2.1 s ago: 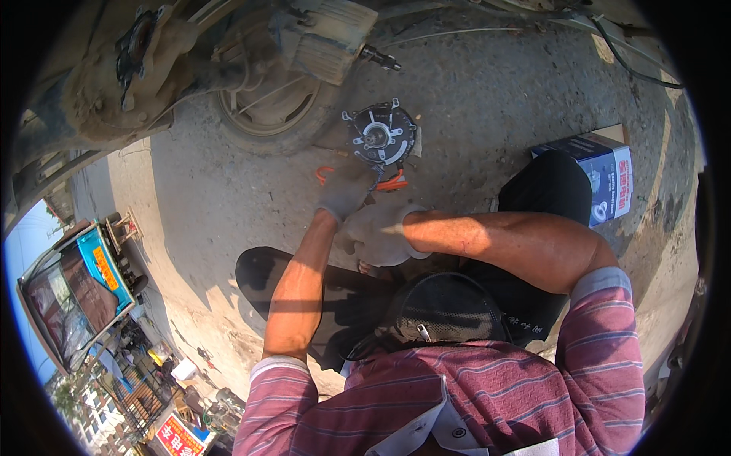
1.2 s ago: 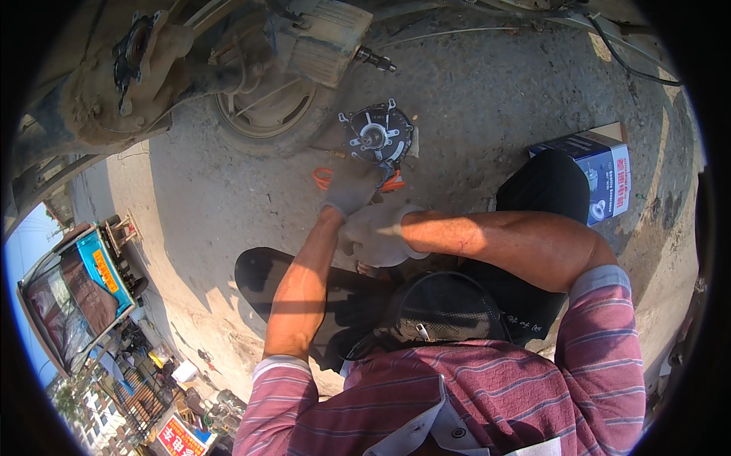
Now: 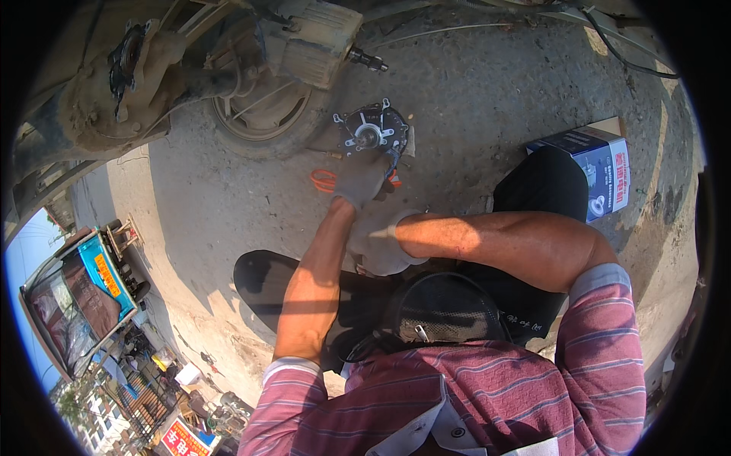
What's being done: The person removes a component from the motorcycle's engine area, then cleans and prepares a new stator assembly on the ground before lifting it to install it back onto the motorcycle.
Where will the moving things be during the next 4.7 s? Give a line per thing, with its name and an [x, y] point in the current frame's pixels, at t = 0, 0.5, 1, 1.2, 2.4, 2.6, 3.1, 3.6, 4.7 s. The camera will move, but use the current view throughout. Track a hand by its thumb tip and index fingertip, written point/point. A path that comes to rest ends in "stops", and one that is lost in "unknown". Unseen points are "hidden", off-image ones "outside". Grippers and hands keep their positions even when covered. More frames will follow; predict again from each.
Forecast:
left hand: [389, 156]/[389, 169] [390, 153]/[392, 166] [388, 153]/[392, 166] [387, 156]/[391, 166] [346, 144]/[340, 142] [344, 147]/[341, 138] [352, 132]/[348, 126] [353, 130]/[348, 125] [350, 120]/[344, 120]

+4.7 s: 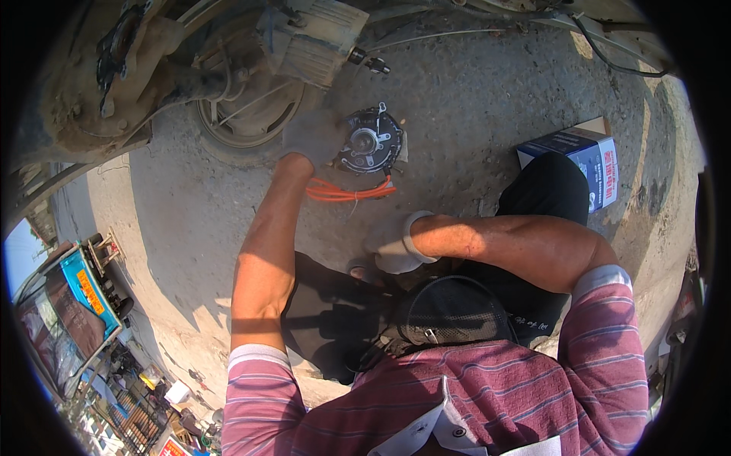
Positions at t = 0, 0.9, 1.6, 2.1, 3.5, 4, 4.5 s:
left hand: [344, 125]/[335, 125] [346, 116]/[334, 121] [345, 127]/[338, 127] [345, 133]/[336, 131] [358, 129]/[359, 116] [362, 124]/[349, 119] [362, 117]/[348, 117]

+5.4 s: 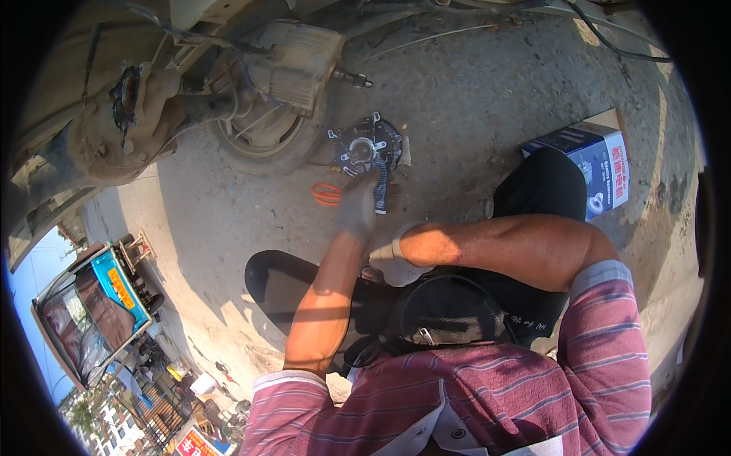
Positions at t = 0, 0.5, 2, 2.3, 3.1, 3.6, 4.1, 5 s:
blue sealant tube: [380, 188] [379, 180] [381, 182] [384, 182] [379, 184] [368, 200] hidden hidden
left hand: [375, 169]/[388, 173] [369, 161]/[386, 165] [375, 159]/[388, 167] [378, 159]/[392, 167] [373, 164]/[385, 168] [362, 189]/[366, 189] [334, 174]/[333, 182] [348, 164]/[343, 155]
right hand: [384, 273]/[380, 271] [361, 262]/[374, 267] [367, 266]/[374, 271] [363, 259]/[367, 266] [381, 270]/[384, 265] [377, 275]/[379, 275] [366, 264]/[353, 263] [370, 263]/[359, 263]

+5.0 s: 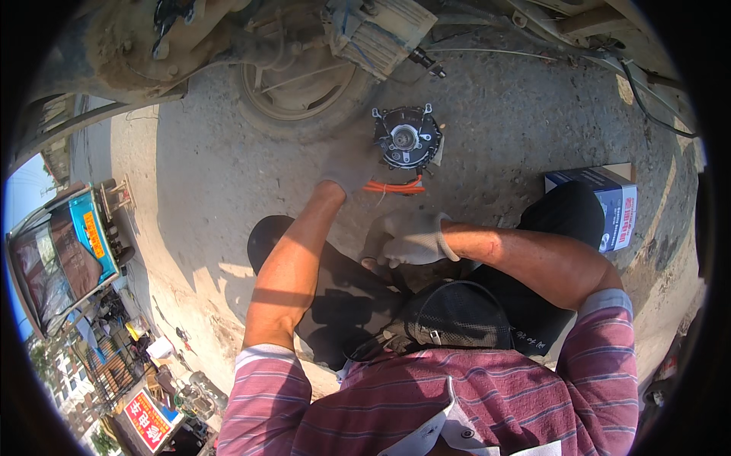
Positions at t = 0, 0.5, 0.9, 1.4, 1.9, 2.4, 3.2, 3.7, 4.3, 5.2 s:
left hand: [380, 149]/[375, 138] [381, 142]/[377, 130] [379, 139]/[375, 132] [378, 139]/[375, 133] [377, 133]/[372, 131] [385, 128]/[380, 125] [394, 127]/[389, 121] [396, 123]/[393, 123] [403, 127]/[402, 125] [398, 131]/[393, 124]

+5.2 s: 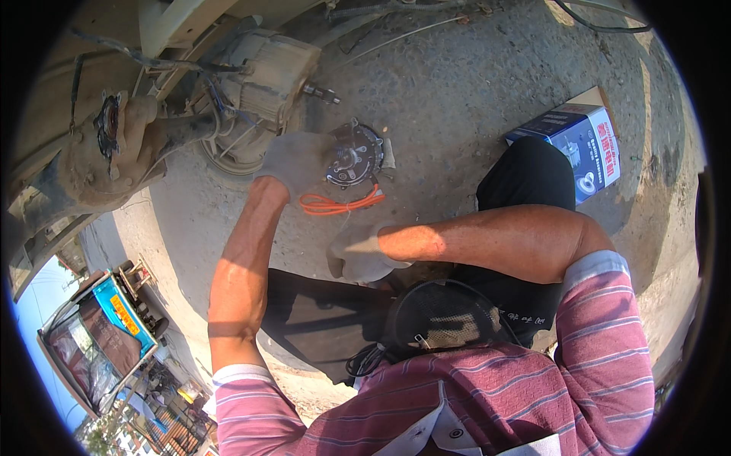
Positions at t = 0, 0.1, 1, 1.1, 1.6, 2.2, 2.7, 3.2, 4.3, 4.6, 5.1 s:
left hand: [333, 154]/[328, 149] [332, 156]/[328, 150] [339, 179]/[331, 172] [338, 180]/[331, 169] [346, 181]/[339, 178] [350, 178]/[351, 184] [350, 180]/[352, 181] [353, 189]/[351, 180] [351, 182]/[349, 188] [346, 186]/[346, 192] [333, 183]/[332, 190]
right hand: [355, 272]/[343, 272] [354, 272]/[342, 273] [361, 278]/[365, 281] [361, 277]/[361, 280] [363, 277]/[364, 279] [360, 282]/[367, 290] [360, 278]/[368, 286] stops

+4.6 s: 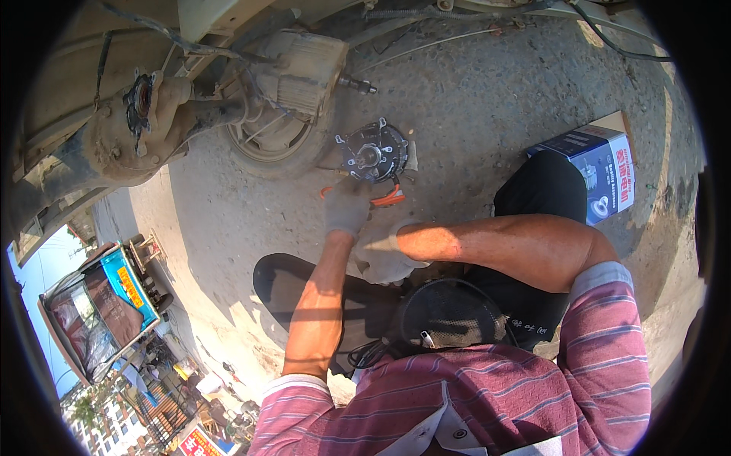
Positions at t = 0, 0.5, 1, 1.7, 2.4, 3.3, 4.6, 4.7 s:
left hand: [368, 184]/[367, 189] [356, 179]/[354, 186] [358, 186]/[357, 191] [371, 180]/[362, 183] [374, 181]/[363, 181] [326, 200]/[334, 199] [329, 216]/[334, 207] [330, 215]/[335, 206]
right hand: [379, 275]/[383, 279] [375, 274]/[380, 281] [384, 274]/[388, 275] [376, 277]/[390, 276] [380, 274]/[388, 270] [351, 196]/[353, 209] [334, 185]/[339, 191] [333, 187]/[338, 192]

